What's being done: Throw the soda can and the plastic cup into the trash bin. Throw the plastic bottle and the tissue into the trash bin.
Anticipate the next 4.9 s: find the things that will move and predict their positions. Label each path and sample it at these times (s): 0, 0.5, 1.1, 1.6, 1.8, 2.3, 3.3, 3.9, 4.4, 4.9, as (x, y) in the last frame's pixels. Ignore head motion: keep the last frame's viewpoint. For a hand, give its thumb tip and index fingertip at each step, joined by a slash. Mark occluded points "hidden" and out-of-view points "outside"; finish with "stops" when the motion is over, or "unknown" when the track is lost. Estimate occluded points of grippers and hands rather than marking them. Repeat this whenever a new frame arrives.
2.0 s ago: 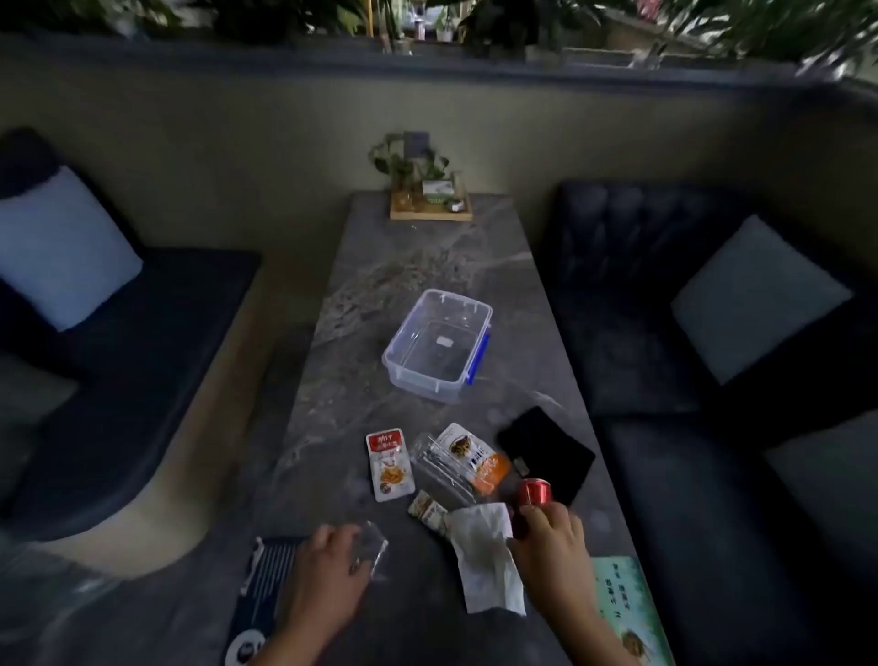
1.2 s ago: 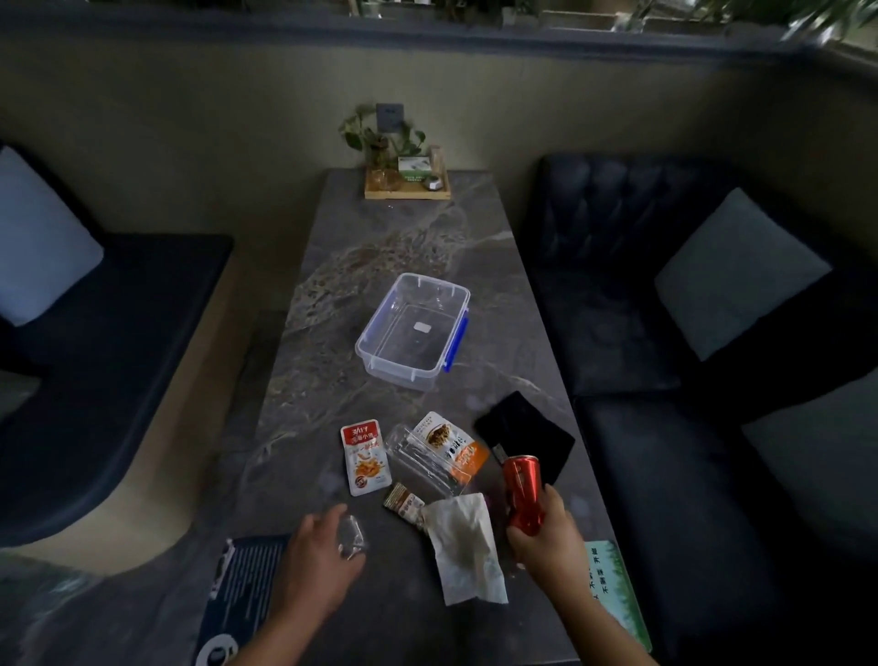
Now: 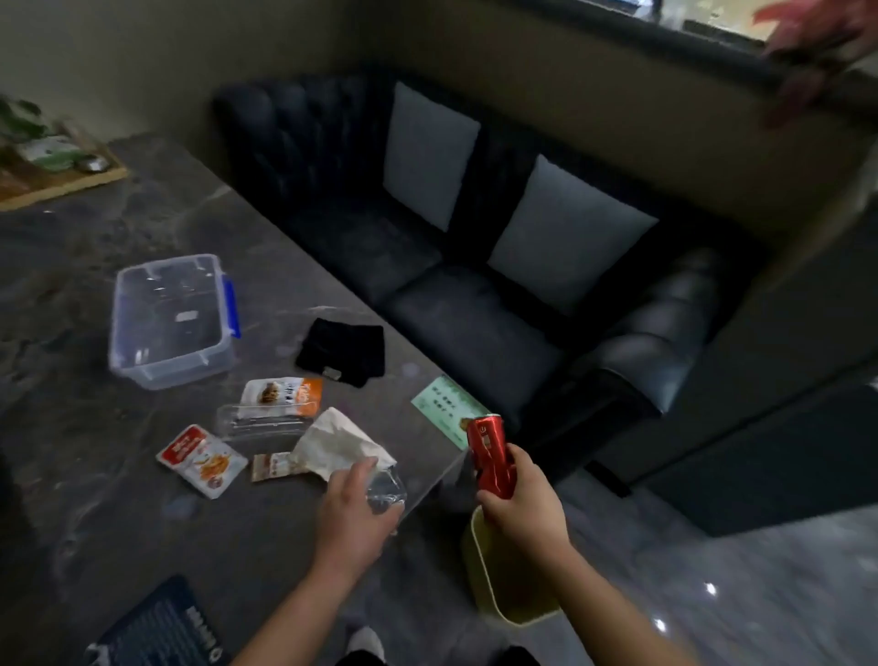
red soda can: (490, 456) (605, 505) (553, 545) (534, 557) (528, 558) (515, 537) (515, 537) hidden hidden hidden
clear plastic cup: (384, 492) (529, 521) (513, 539) (513, 552) hidden hidden hidden hidden hidden hidden
left hand: (400, 507)/(376, 462) (550, 536)/(518, 495) (525, 552)/(504, 522) (515, 565)/(511, 534) (515, 566)/(513, 544) (510, 570)/(509, 548) (540, 560)/(522, 534) (452, 557)/(429, 525) (308, 504)/(290, 470) (283, 441)/(275, 396)
right hand: (475, 490)/(504, 438) (592, 541)/(603, 499) (544, 570)/(554, 545) (527, 573)/(537, 563) (524, 574)/(531, 566) (527, 579)/(528, 564) (558, 552)/(554, 526) (476, 522)/(466, 495) (368, 472)/(373, 447) (355, 458)/(363, 440)

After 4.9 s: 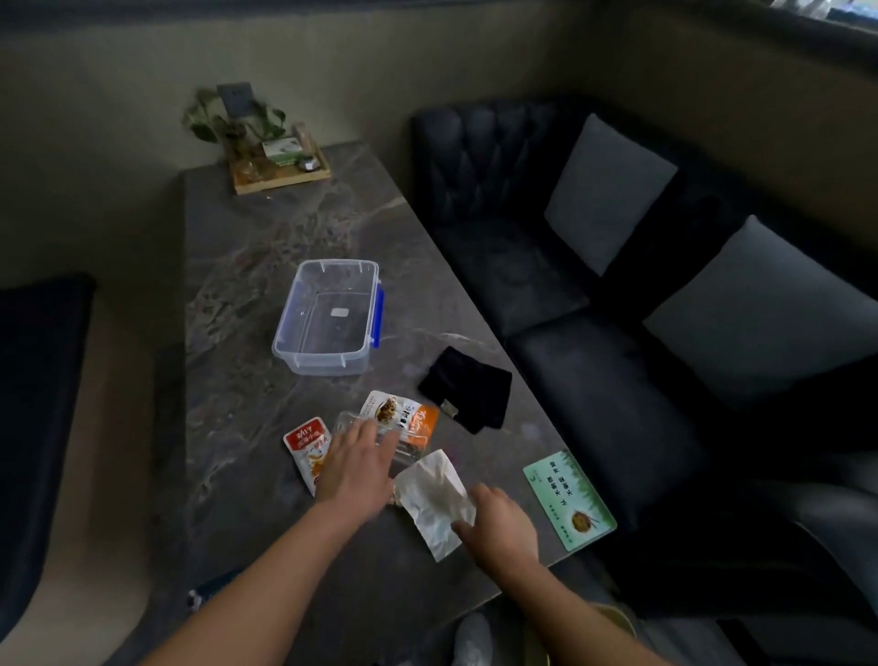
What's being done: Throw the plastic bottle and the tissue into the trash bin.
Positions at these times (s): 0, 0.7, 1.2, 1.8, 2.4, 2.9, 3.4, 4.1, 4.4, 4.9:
clear plastic bottle with pink cap: (392, 448) (394, 449) (457, 473) (652, 637) outside outside outside hidden hidden hidden
white tissue: (435, 501) (453, 506) (529, 533) outside outside outside outside (573, 663) stops
left hand: (391, 472)/(396, 423) (390, 453)/(397, 425) (464, 492)/(450, 452) outside/(634, 608) outside outside/(585, 665) outside/(583, 657) outside/(588, 659) outside outside
right hand: (453, 517)/(466, 499) (481, 518)/(476, 522) (548, 560)/(548, 560) outside outside outside outside outside outside outside

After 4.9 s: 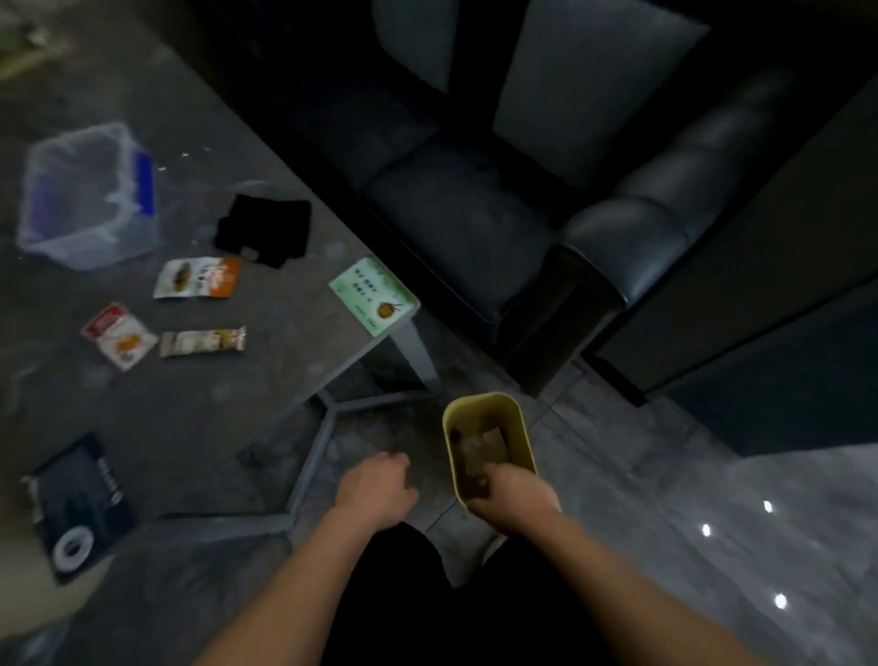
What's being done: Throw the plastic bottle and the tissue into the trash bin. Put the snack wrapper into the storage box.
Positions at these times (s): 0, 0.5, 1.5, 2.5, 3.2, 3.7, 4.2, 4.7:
red and white snack packet: (119, 336) (119, 336) (119, 336) (148, 339) (161, 346) (87, 255) (84, 199) (96, 231)
orange and white snack packet: (198, 277) (198, 277) (198, 277) (207, 288) (223, 287) (165, 210) (123, 156) (121, 212)
left hand: (415, 488)/(406, 468) (278, 500)/(268, 483) (152, 409)/(147, 401) (153, 323)/(114, 299) (140, 299)/(130, 297) (15, 234)/(7, 237) (27, 189)/(18, 192) (91, 278)/(81, 266)
right hand: (465, 502)/(476, 491) (360, 483)/(370, 461) (224, 341)/(238, 338) (198, 281)/(197, 254) (202, 268)/(208, 262) (134, 180)/(141, 190) (97, 128)/(98, 136) (152, 214)/(149, 210)

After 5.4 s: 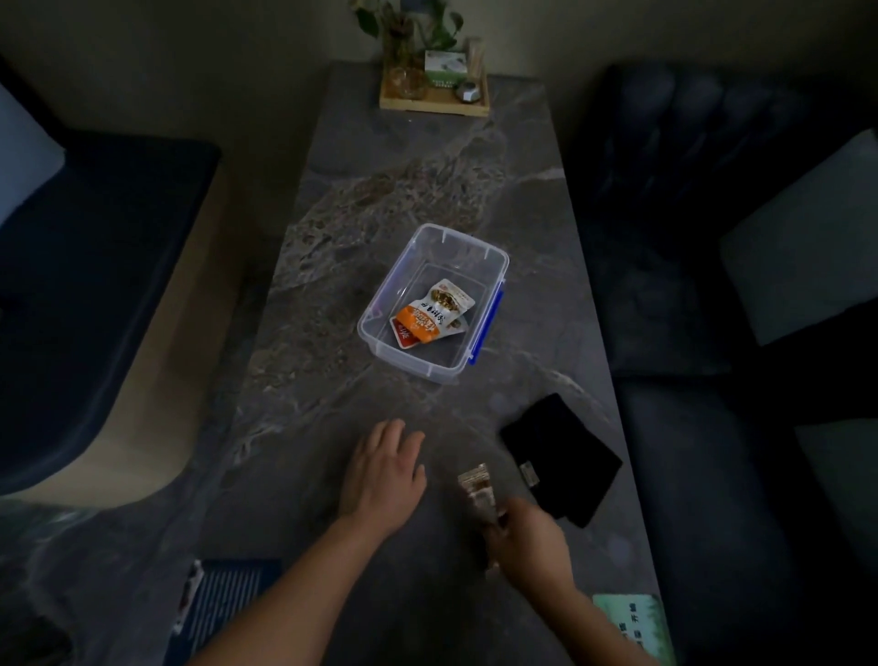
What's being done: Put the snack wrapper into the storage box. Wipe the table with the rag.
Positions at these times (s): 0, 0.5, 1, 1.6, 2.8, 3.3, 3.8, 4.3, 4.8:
gold snack bar wrapper: (484, 511) (496, 345) (447, 298) (460, 328) stops
black rag: (561, 459) (561, 459) (561, 459) (554, 448) (543, 633) (521, 627) (402, 649) (361, 591) (380, 516)
left hand: (423, 465)/(419, 429) (443, 473)/(428, 427) (443, 478)/(430, 432) (443, 475)/(430, 430) (372, 527)/(367, 482) (292, 618)/(281, 565) (291, 619)/(283, 564) (283, 616)/(275, 566) (282, 613)/(271, 568)
right hand: (486, 518)/(490, 520) (490, 354)/(495, 349) (447, 294)/(452, 299) (528, 473)/(556, 428) (505, 617)/(544, 560) (489, 600)/(504, 545) (360, 651)/(375, 581) (337, 594)/(341, 534) (353, 502)/(364, 454)

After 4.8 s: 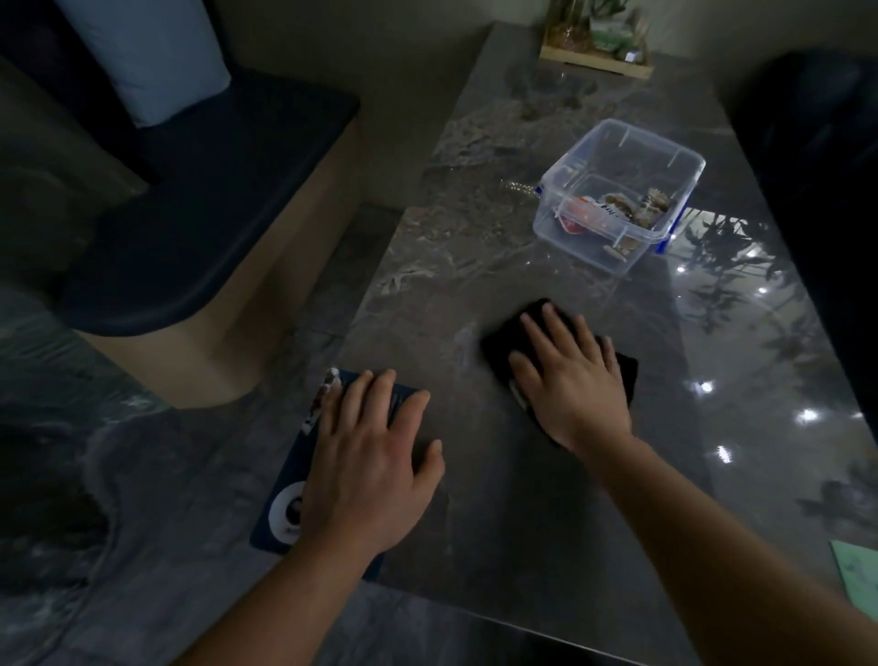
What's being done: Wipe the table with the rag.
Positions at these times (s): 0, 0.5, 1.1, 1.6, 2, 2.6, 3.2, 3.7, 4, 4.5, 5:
black rag: (557, 367) (475, 331) (606, 401) (746, 529) (876, 536) (736, 519) (785, 451) (596, 352) (471, 351) (518, 329) (744, 508)
left hand: (431, 441)/(416, 399) (413, 437)/(394, 403) (423, 435)/(396, 407) (573, 459)/(567, 407) (601, 450)/(588, 396) (592, 451)/(583, 398) (598, 451)/(583, 405) (433, 417)/(442, 376) (420, 415)/(414, 394) (416, 413)/(409, 397) (455, 412)/(453, 378)
right hand: (519, 351)/(530, 312) (432, 327)/(445, 286) (566, 393)/(574, 348) (683, 499)/(711, 451) (823, 472)/(873, 466) (668, 515)/(684, 449) (729, 410)/(758, 377) (558, 322)/(588, 298) (431, 359)/(441, 314) (487, 321)/(501, 286) (690, 458)/(741, 438)

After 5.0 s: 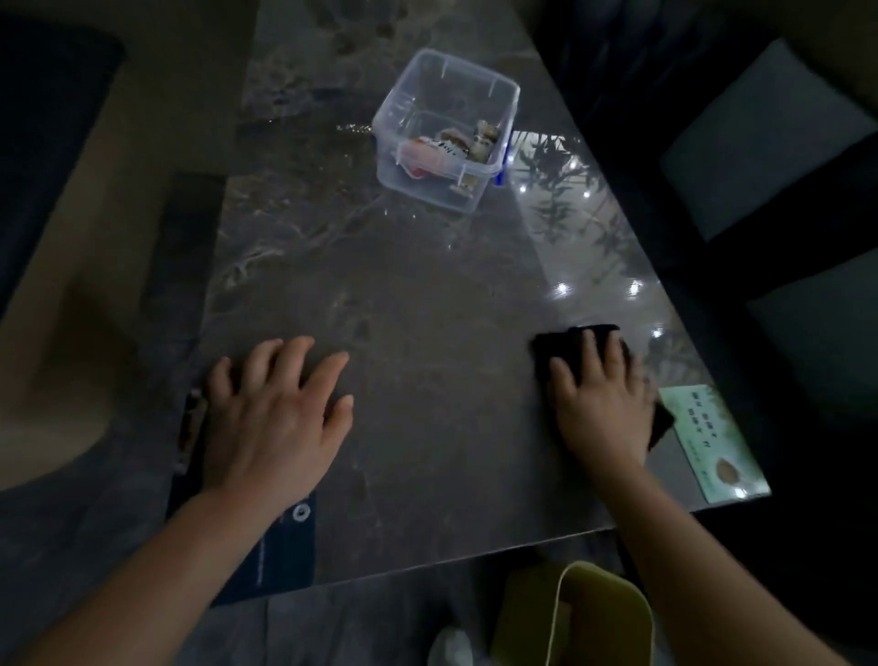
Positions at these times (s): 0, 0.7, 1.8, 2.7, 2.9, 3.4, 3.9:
black rag: (598, 390) (573, 292) (564, 196) (607, 243) (546, 258) (579, 233) (579, 236)
left hand: (345, 396)/(334, 361) (469, 281)/(453, 243) (454, 289)/(434, 261) (485, 274)/(463, 242) (481, 275)/(460, 245) (479, 277)/(460, 246) (483, 271)/(462, 238)
right hand: (555, 363)/(586, 334) (548, 300)/(541, 261) (532, 173)/(549, 162) (580, 220)/(599, 207) (516, 257)/(520, 226) (547, 221)/(558, 202) (547, 222)/(556, 202)

